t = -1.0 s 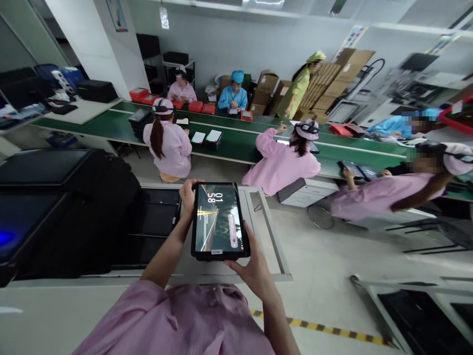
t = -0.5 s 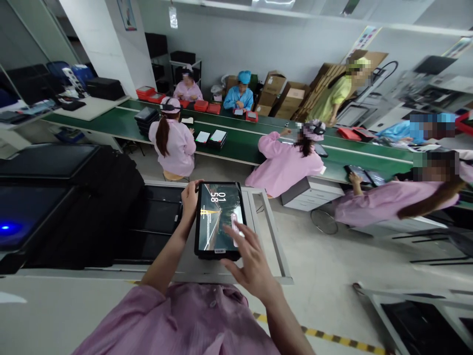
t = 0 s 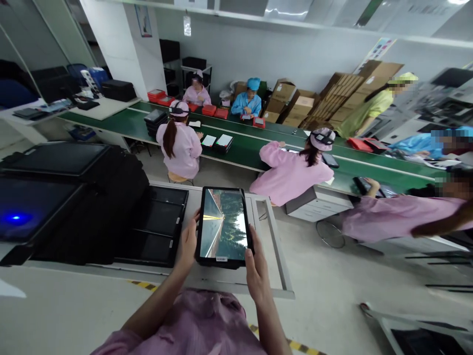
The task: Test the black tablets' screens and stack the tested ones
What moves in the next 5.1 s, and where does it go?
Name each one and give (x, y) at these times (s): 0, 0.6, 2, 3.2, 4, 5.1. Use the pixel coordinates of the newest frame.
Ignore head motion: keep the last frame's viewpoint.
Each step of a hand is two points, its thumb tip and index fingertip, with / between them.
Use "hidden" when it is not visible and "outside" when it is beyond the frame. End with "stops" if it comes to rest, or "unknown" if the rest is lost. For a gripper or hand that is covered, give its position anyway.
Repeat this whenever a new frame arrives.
left hand: (194, 219)/(203, 213) (196, 215)/(202, 210) (206, 181)/(212, 187) (207, 180)/(206, 193) unknown
right hand: (248, 248)/(252, 227) (249, 252)/(253, 231) (237, 257)/(225, 242) (236, 247)/(229, 236) (219, 272)/(211, 257) (231, 251)/(227, 234)

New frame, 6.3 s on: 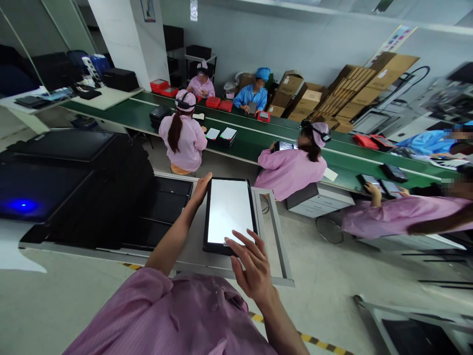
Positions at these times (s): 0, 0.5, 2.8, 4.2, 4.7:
right hand: (234, 255)/(225, 242) (248, 245)/(242, 230) (264, 223)/(259, 207) (249, 202)/(251, 188) (264, 209)/(256, 199)

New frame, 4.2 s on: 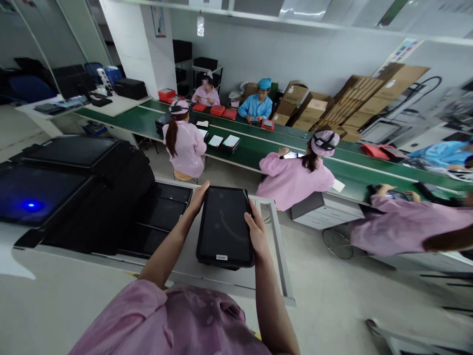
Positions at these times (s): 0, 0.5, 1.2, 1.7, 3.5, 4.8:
right hand: (246, 212)/(249, 198) (260, 221)/(252, 210) (259, 242)/(247, 222) (246, 287)/(227, 264) (214, 273)/(208, 250) (247, 250)/(252, 227)

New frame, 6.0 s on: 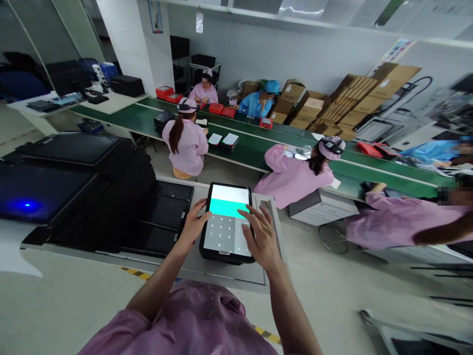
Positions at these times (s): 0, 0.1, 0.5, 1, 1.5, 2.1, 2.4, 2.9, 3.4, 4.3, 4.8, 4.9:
right hand: (243, 224)/(235, 211) (233, 231)/(224, 217) (252, 220)/(244, 210) (244, 218)/(238, 210) (248, 215)/(244, 202) (246, 204)/(241, 197) (244, 205)/(238, 199) (254, 204)/(250, 197) (255, 204)/(251, 199) (249, 200)/(242, 196) (245, 207)/(237, 201) (250, 205)/(241, 198)

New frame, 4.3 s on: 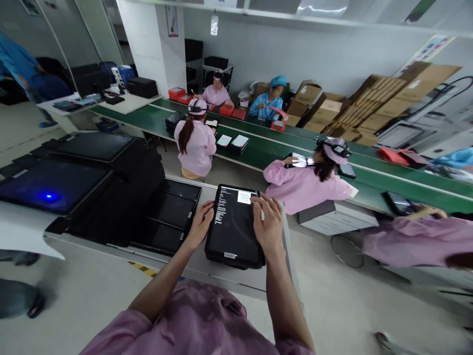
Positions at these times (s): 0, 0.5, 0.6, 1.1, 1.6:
right hand: (257, 204)/(250, 200) (253, 211)/(245, 204) (258, 209)/(249, 202) (258, 207)/(250, 198) (262, 214)/(249, 210)

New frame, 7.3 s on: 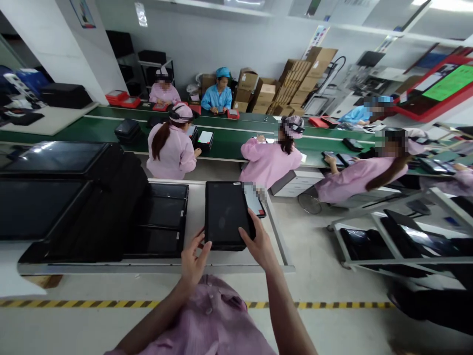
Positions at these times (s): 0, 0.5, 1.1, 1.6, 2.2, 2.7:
black tablet with blue mountain wallpaper: (227, 212) (227, 213) (228, 214) (214, 218) (136, 231) (146, 230)
left hand: (208, 241)/(207, 235) (208, 241)/(206, 233) (205, 237)/(203, 225) (193, 222)/(191, 218) (115, 250)/(111, 246) (125, 247)/(119, 240)
right hand: (241, 226)/(247, 207) (236, 195)/(239, 181) (240, 199)/(242, 185) (225, 243)/(233, 215) (237, 204)/(240, 188) (210, 241)/(205, 224)

